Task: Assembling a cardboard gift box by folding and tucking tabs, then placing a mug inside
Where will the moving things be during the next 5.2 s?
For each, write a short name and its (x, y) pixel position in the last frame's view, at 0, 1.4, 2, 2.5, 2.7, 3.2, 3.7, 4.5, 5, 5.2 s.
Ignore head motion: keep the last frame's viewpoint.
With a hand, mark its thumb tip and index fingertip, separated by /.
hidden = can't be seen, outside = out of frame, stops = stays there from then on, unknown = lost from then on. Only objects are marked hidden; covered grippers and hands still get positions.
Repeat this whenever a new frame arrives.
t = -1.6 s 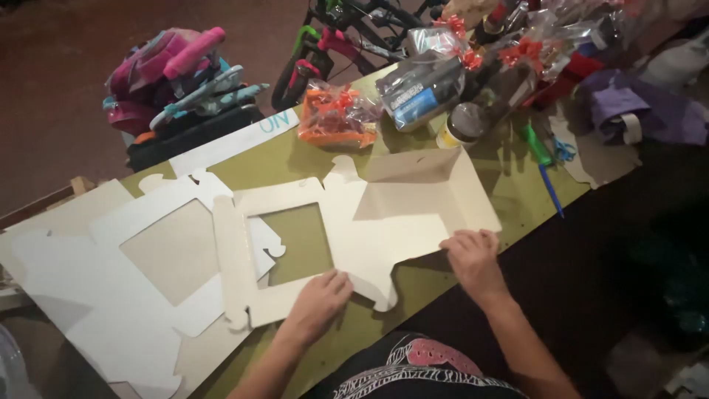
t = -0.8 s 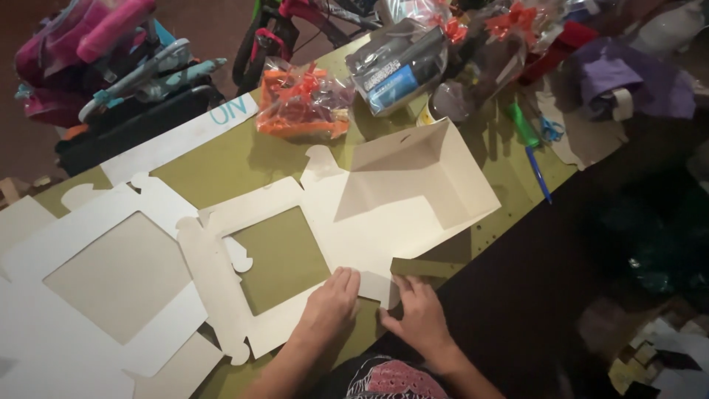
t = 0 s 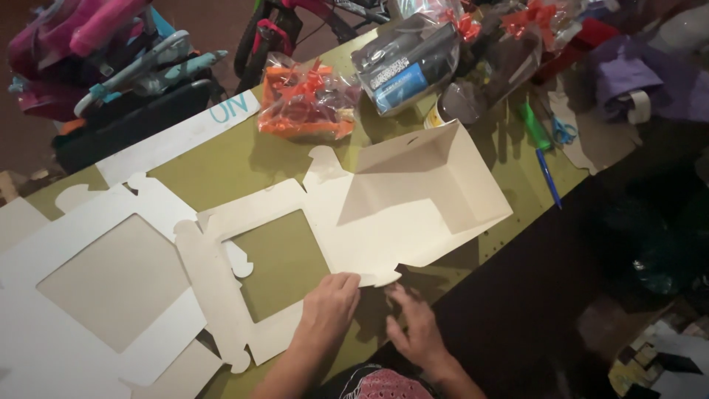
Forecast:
cardboard gift box with window lid: (348, 235) (354, 232) (356, 224) (360, 225) (358, 223) (359, 234) (377, 234) (408, 241) (402, 240) (399, 240)
left hand: (357, 290)/(353, 294) (327, 216)/(323, 194) (332, 164)/(313, 155) (345, 206)/(338, 202) (343, 210)/(349, 189) (323, 227)/(324, 212) (256, 227)/(246, 206) (287, 243)/(288, 241) (312, 266)/(301, 231) (325, 278)/(292, 236)
right hand: (389, 316)/(388, 291) (361, 308)/(353, 272) (331, 256)/(332, 220) (323, 241)/(326, 206) (342, 243)/(344, 243) (337, 233)/(341, 204) (361, 235)/(360, 209) (360, 227)/(359, 209) (325, 255)/(314, 224) (322, 255)/(314, 223)

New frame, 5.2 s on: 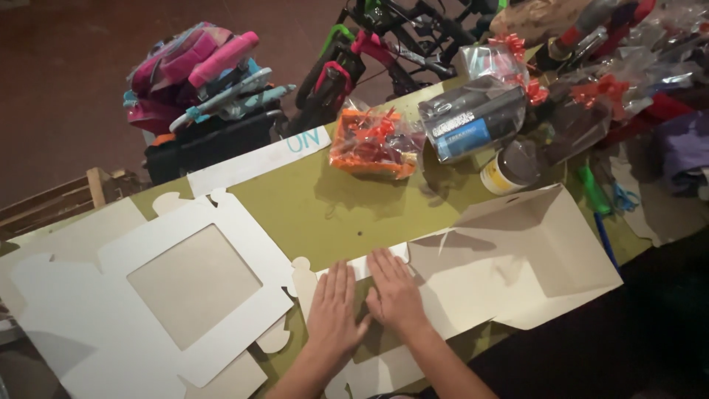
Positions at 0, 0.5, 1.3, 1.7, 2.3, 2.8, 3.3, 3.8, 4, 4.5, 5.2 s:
cardboard gift box with window lid: (452, 286) (453, 294) (453, 295) (458, 302) (456, 295) (453, 288) (453, 289) (458, 302) stops
left hand: (375, 312)/(352, 267) (353, 316)/(336, 279) outside/(375, 373) outside/(381, 383) outside/(376, 386) (369, 389)/(374, 375) (367, 364)/(353, 349) (318, 378)/(320, 360) outside/(342, 396) outside (349, 397)/(319, 380)
right hand: (373, 288)/(368, 256) (407, 320)/(397, 291) (430, 394)/(413, 368) (437, 387)/(419, 379) (424, 381)/(414, 374) (411, 372)/(404, 365) (384, 348)/(382, 313) (411, 377)/(402, 378) (406, 380)/(403, 373) (404, 364)/(413, 363) (402, 362)/(411, 361)

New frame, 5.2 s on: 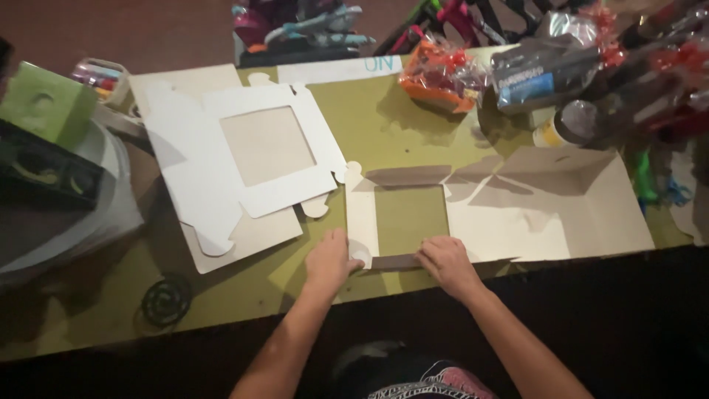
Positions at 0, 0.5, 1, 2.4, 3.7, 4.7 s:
cardboard gift box with window lid: (485, 216) (489, 211) (483, 199) (489, 205) (488, 195) (490, 205)
left hand: (364, 268)/(343, 247) (355, 185)/(344, 164) (351, 166)/(352, 163) (367, 176)/(360, 174) (377, 214)/(385, 189) (384, 226)/(385, 182)
right hand: (416, 256)/(424, 259) (424, 264)/(416, 266) (390, 239)/(390, 208) (414, 270)/(405, 266) (399, 222)/(375, 181) (380, 270)/(395, 268)

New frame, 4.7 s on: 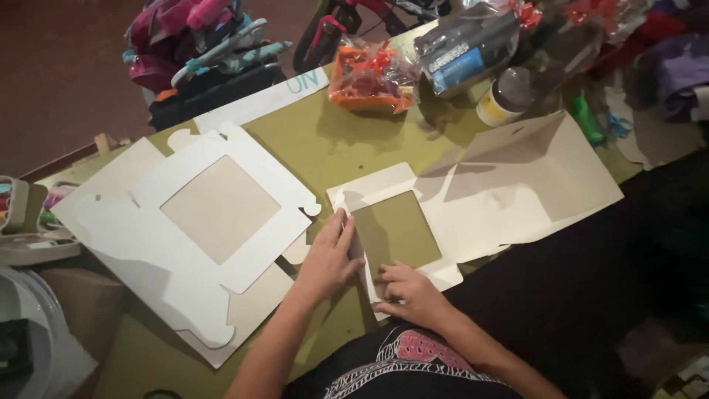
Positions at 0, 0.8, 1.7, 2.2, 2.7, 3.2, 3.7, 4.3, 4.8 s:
cardboard gift box with window lid: (463, 211) (465, 209) (466, 207) (468, 210) (461, 207) (469, 199) (463, 188) (465, 190) (475, 182)
left hand: (365, 262)/(351, 216) (357, 229)/(351, 203) (346, 215)/(346, 195) (336, 196)/(338, 200) (325, 212)/(328, 210) (332, 225)/(348, 201) (416, 307)/(410, 295) (457, 235)/(455, 233) (492, 225)/(494, 231)
right hand: (376, 310)/(390, 304) (379, 296)/(395, 306) (377, 295)/(390, 305) (386, 311)/(381, 296) (385, 315)/(385, 297) (393, 278)/(386, 278) (367, 260)/(363, 244) (560, 222)/(555, 217) (550, 213)/(549, 211)

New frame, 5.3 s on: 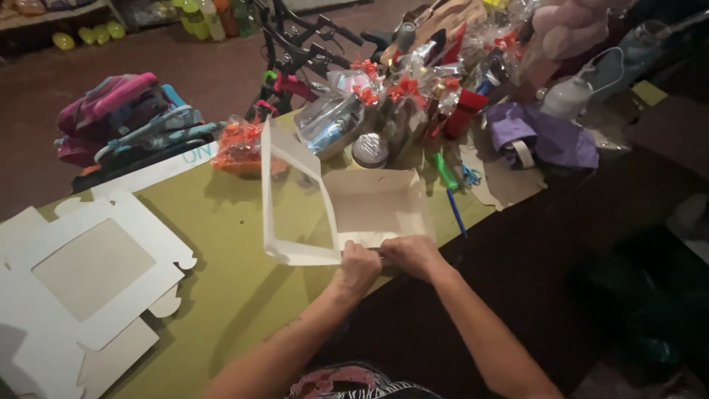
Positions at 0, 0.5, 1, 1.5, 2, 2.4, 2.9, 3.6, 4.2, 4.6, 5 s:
cardboard gift box with window lid: (341, 211) (344, 202) (348, 203) (347, 201) (338, 205) (322, 216) (323, 227) (298, 225) (290, 223) (302, 224) (302, 221)
left hand: (369, 256)/(371, 262) (372, 245)/(375, 248) (371, 246)/(379, 242) (372, 245)/(378, 244) (349, 258)/(353, 258) (291, 295)/(292, 276) (301, 328)/(307, 319) (304, 297)/(299, 281) (287, 291)/(292, 277) stops
right hand: (381, 257)/(385, 253) (383, 252)/(388, 247) (384, 250)/(389, 246) (386, 249)/(394, 244) (393, 270)/(380, 256) (308, 308)/(305, 276) (397, 262)/(378, 253) (344, 282)/(334, 270) (328, 281)/(325, 270) (326, 266)/(332, 263) (330, 260)/(334, 260)

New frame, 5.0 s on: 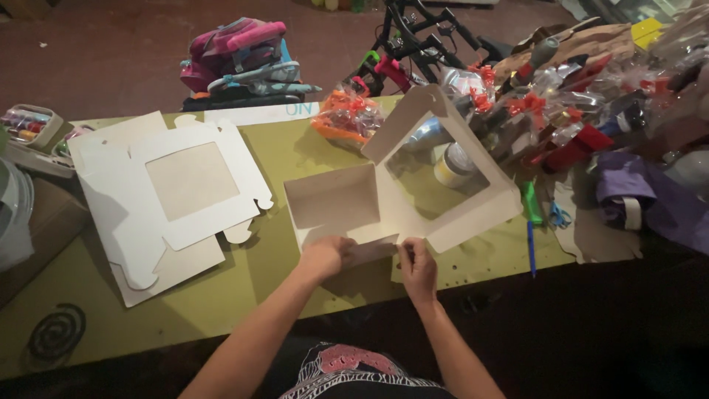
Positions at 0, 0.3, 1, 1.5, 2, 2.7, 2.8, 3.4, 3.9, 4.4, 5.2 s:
cardboard gift box with window lid: (385, 199) (386, 200) (373, 199) (374, 195) (376, 199) (360, 201) (357, 195) (387, 194) (389, 202) (389, 196) (385, 198)
left hand: (354, 261)/(354, 247) (354, 266)/(354, 254) (356, 269)/(352, 261) (357, 264)/(361, 252) (388, 283)/(384, 272) (430, 242)/(419, 220) (420, 235)/(417, 231) (393, 250)/(400, 239) (407, 239)/(407, 248) (422, 230)/(428, 233) (427, 238)/(428, 244)
right hand: (401, 245)/(403, 247) (393, 251)/(398, 247) (387, 258)/(382, 256) (390, 255)/(380, 252) (416, 272)/(449, 258) (417, 257)/(423, 236) (412, 254)/(424, 228) (403, 252)/(446, 215) (442, 215)/(446, 211) (448, 217)/(454, 217) (430, 233)/(441, 242)

